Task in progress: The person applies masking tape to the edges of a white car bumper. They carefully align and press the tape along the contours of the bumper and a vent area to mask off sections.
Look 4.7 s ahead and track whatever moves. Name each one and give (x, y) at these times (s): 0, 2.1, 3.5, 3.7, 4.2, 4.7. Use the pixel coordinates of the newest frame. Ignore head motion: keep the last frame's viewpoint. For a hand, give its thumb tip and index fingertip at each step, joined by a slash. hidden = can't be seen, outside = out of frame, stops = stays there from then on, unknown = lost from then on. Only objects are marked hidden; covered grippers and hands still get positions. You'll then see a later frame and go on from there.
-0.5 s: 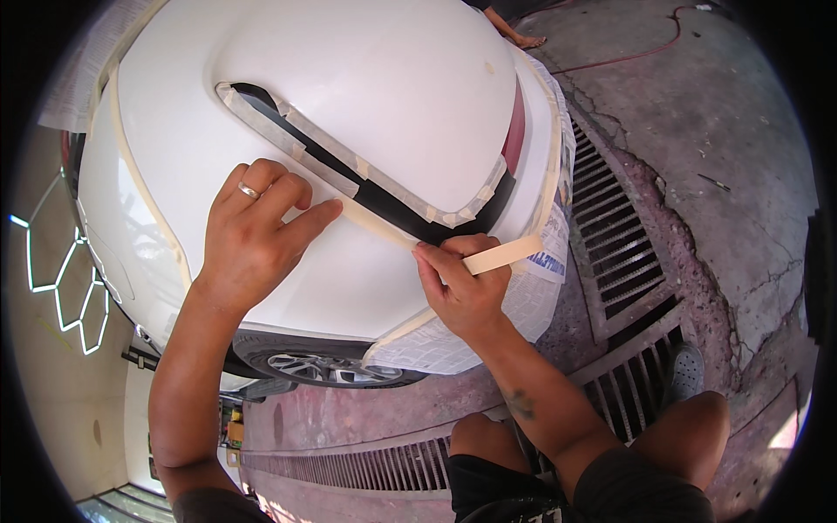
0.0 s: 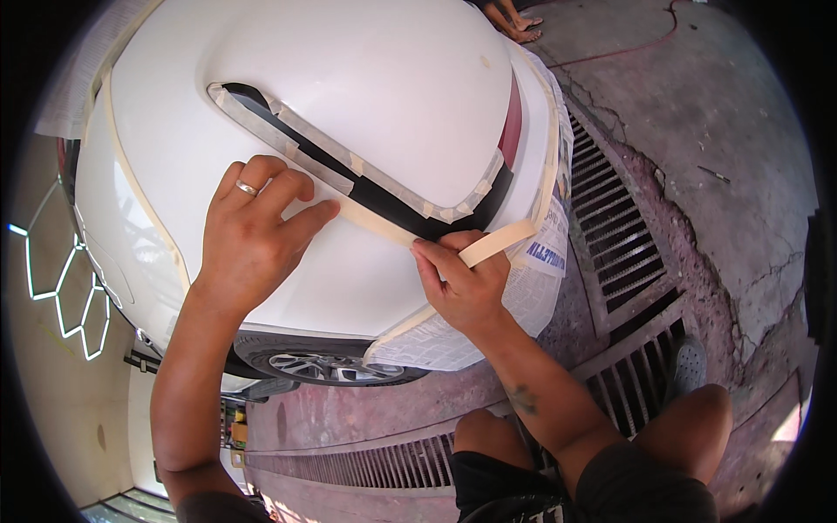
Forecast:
roll of beige masking tape: (497, 245) (498, 226) (510, 208) (495, 196) (446, 112) (411, 78)
left hand: (301, 223)/(325, 205) (321, 189)/(337, 179) (264, 238)/(257, 228) (378, 372)/(369, 368) (556, 431)/(556, 418) (564, 423)/(563, 408)
right hand: (421, 254)/(421, 247) (418, 238)/(429, 237) (421, 228)/(435, 228) (417, 222)/(414, 216) (404, 190)/(371, 111) (369, 156)/(351, 46)

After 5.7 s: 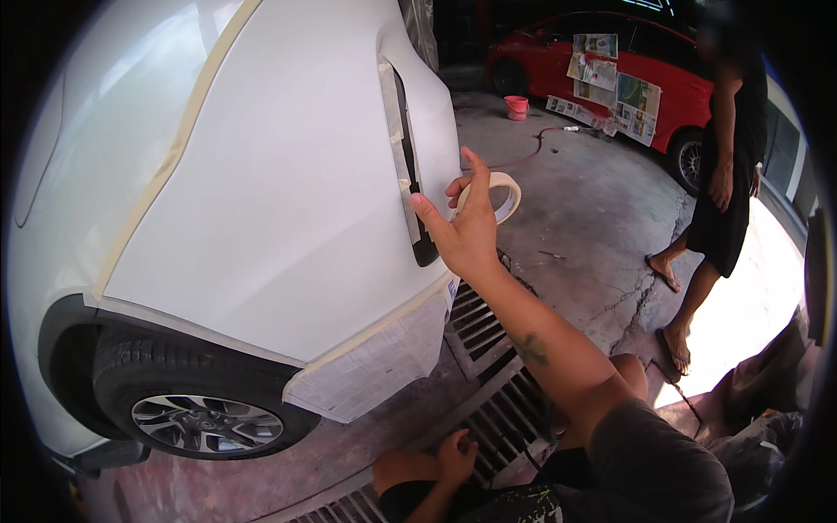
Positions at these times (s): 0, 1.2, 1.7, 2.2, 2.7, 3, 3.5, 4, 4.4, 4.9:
roll of beige masking tape: (490, 199) (501, 186) (495, 235) (493, 254) (482, 236) (487, 214) (500, 168) (501, 167) (502, 142) (504, 188)
left hand: (476, 444)/(465, 431) (489, 439)/(481, 426) (482, 436)/(473, 426) (491, 436)/(481, 424) (487, 429)/(479, 418) (483, 434)/(472, 422) (470, 437)/(460, 427) (475, 442)/(465, 431) (481, 440)/(470, 428) (482, 439)/(471, 427)
right hand: (411, 203)/(465, 156) (416, 172)/(466, 134) (415, 205)/(470, 174) (430, 216)/(478, 200) (410, 208)/(465, 187) (407, 194)/(467, 159) (406, 182)/(457, 110) (415, 186)/(454, 113) (417, 147)/(470, 88) (422, 171)/(478, 127)

